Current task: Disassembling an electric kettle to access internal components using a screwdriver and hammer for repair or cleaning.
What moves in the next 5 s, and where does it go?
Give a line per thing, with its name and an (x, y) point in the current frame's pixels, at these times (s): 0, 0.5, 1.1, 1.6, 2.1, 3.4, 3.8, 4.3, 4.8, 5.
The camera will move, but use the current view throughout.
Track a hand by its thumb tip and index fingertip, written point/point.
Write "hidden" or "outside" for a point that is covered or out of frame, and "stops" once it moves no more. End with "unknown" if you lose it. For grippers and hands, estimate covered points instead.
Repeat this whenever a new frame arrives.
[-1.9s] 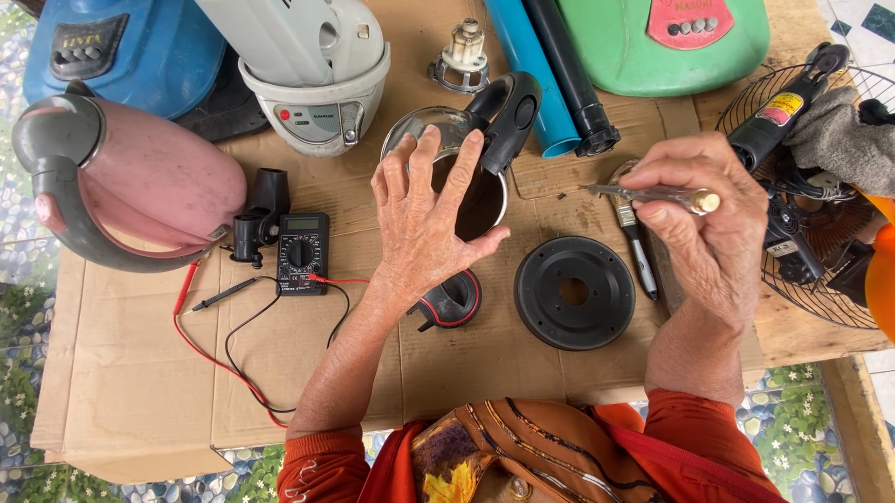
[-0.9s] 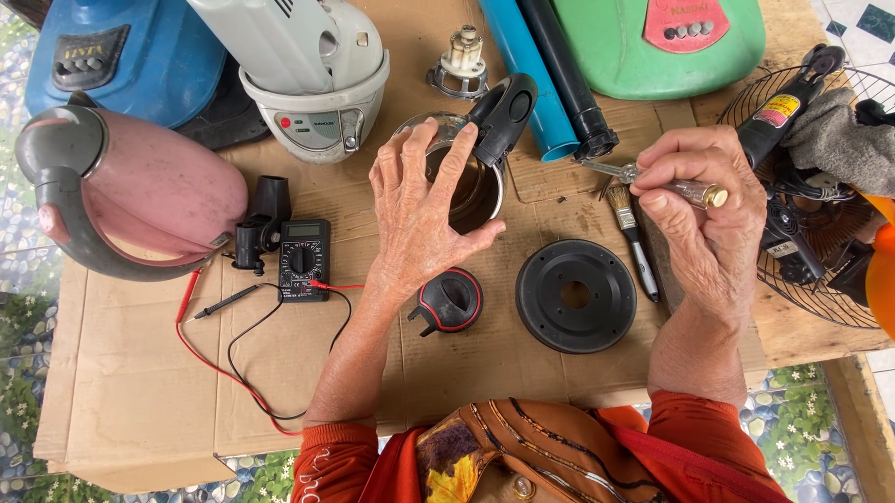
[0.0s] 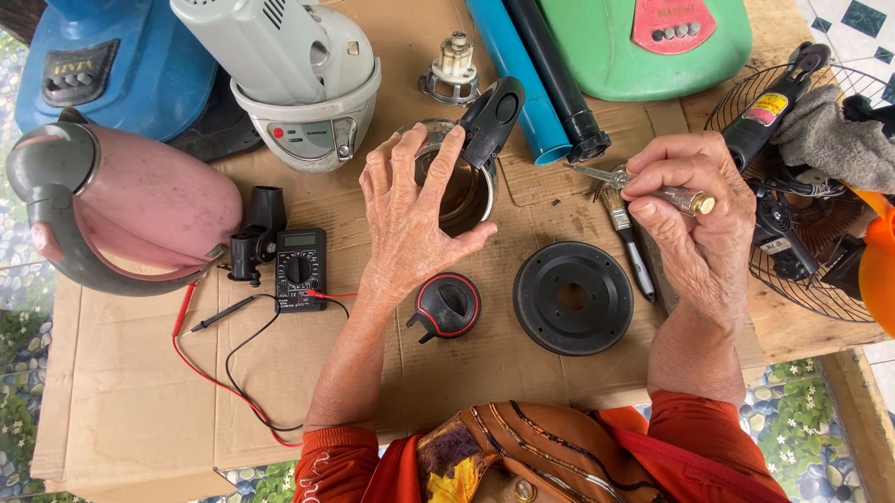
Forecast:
clear-handled tester screwdriver: (640, 186) (639, 189) (626, 196) (618, 200) (617, 200) (612, 204) (602, 208) (595, 213) (598, 214) (628, 181)
right hand: (628, 203)/(632, 188) (622, 205)/(630, 190) (603, 214)/(613, 197) (594, 219)/(603, 204) (595, 219)/(603, 204) (587, 225)/(596, 210) (579, 231)/(586, 213) (572, 239)/(577, 219) (574, 238)/(581, 219) (616, 199)/(621, 179)

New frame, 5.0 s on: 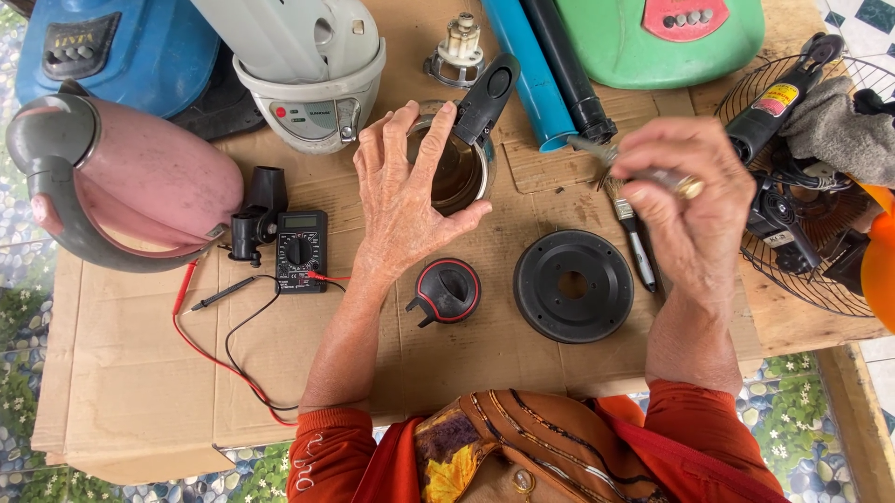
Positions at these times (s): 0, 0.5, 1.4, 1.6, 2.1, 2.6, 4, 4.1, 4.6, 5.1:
clear-handled tester screwdriver: (633, 163) (592, 168) (574, 168) (574, 168) (570, 170) (600, 164) (579, 169) (578, 170) (569, 173) (598, 175)
left hand: (493, 207)/(456, 113) (497, 211)/(460, 118) (499, 213)/(465, 119) (501, 212)/(463, 118) (501, 212)/(465, 120) (502, 212)/(462, 119) (503, 210)/(465, 120) (504, 211)/(465, 120) (500, 224)/(474, 122) (504, 222)/(480, 126)
right hand: (621, 182)/(626, 161) (594, 193)/(603, 163) (563, 192)/(576, 164) (563, 193)/(575, 165) (560, 197)/(572, 167) (586, 188)/(600, 161) (569, 197)/(584, 168) (569, 195)/(583, 166) (552, 191)/(572, 166) (597, 188)/(612, 169)

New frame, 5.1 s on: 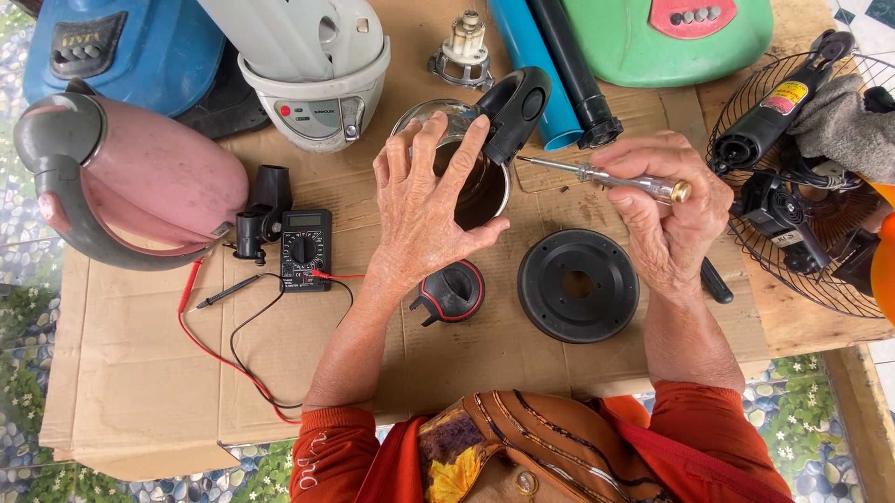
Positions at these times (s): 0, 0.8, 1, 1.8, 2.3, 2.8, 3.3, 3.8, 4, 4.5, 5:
steel kettle with black handle: (467, 154) (465, 153) (465, 153) (462, 150) (462, 148) (455, 142) stops
clear-handled tester screwdriver: (604, 176) (599, 173) (589, 178) (574, 159) (551, 146) (541, 120) (532, 107) (531, 113) (548, 106) (553, 119) (532, 130)
left hand: (508, 223)/(486, 127) (510, 221)/(483, 128) (512, 222)/(484, 129) (492, 209)/(478, 114) (495, 204)/(474, 108) (507, 196)/(481, 114) (511, 202)/(503, 146) (501, 200)/(497, 142) stops
right hand: (603, 189)/(618, 170) (589, 185)/(620, 162) (587, 177)/(633, 171) (548, 158)/(589, 152) (523, 143)/(542, 133) (524, 130)/(543, 124) (510, 111)/(518, 88) (517, 121)/(527, 98) (529, 106)/(559, 75) (552, 128)/(549, 99) (506, 138)/(527, 116)

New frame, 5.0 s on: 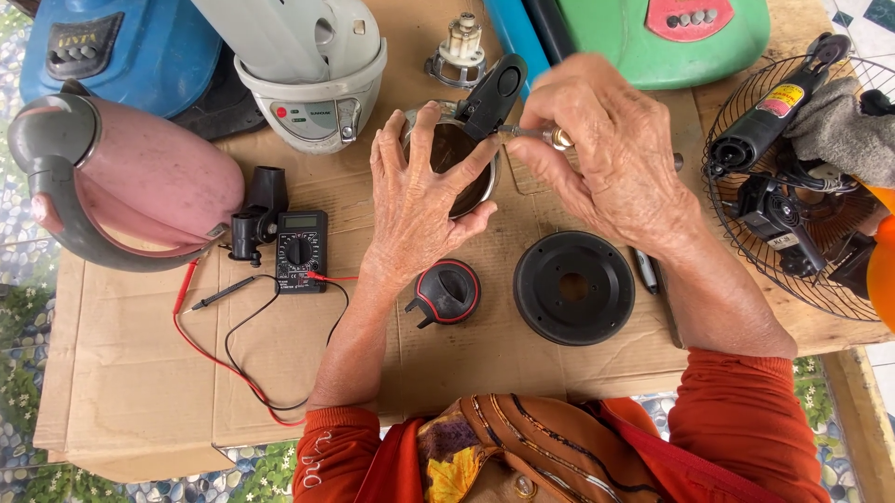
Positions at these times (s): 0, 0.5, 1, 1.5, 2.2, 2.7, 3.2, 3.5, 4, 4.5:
steel kettle with black handle: (452, 145) (456, 147) (452, 147) (450, 145) (451, 147) (450, 146) (453, 147) (453, 149) (458, 150) (467, 156)
clear-handled tester screwdriver: (534, 134) (553, 112) (555, 125) (549, 119) (541, 128) (536, 134) (535, 121) (542, 125) (584, 123) (595, 134)
left hand: (505, 200)/(495, 141) (500, 209)/(503, 148) (502, 200)/(497, 143) (500, 201)/(494, 141) (500, 202)/(494, 143) (499, 200)/(494, 140) (498, 205)/(498, 146) (502, 204)/(500, 146) (502, 211)/(518, 153) (511, 217)/(534, 169)
right hand: (508, 141)/(530, 120) (547, 100)/(563, 85) (553, 111)/(575, 110) (527, 126)/(566, 105) (535, 128)/(538, 116) (528, 130)/(530, 127) (524, 118)/(543, 106) (539, 134)/(538, 115) (577, 108)/(615, 97) (602, 146)/(625, 133)

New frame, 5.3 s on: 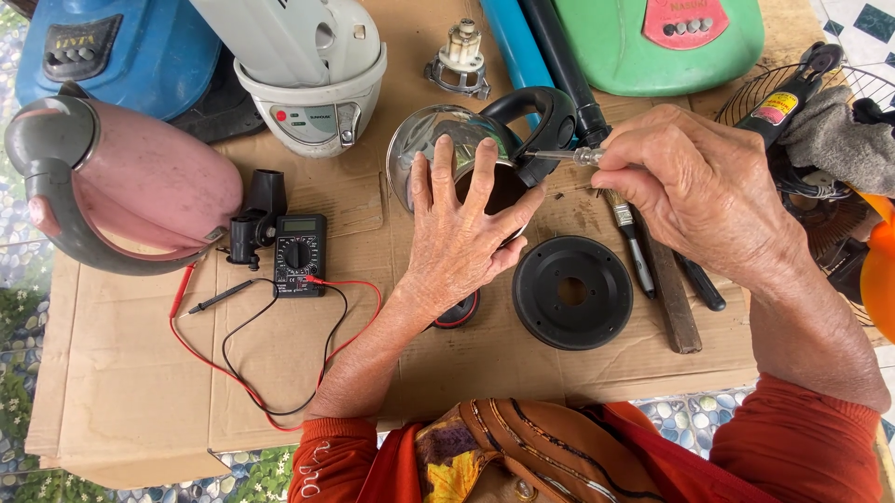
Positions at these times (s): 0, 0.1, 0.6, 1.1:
clear-handled tester screwdriver: (590, 156) (591, 157) (596, 158) (572, 154)
right hand: (594, 176)/(616, 161) (594, 178)/(615, 162) (600, 175)/(621, 160) (591, 170)/(594, 151)

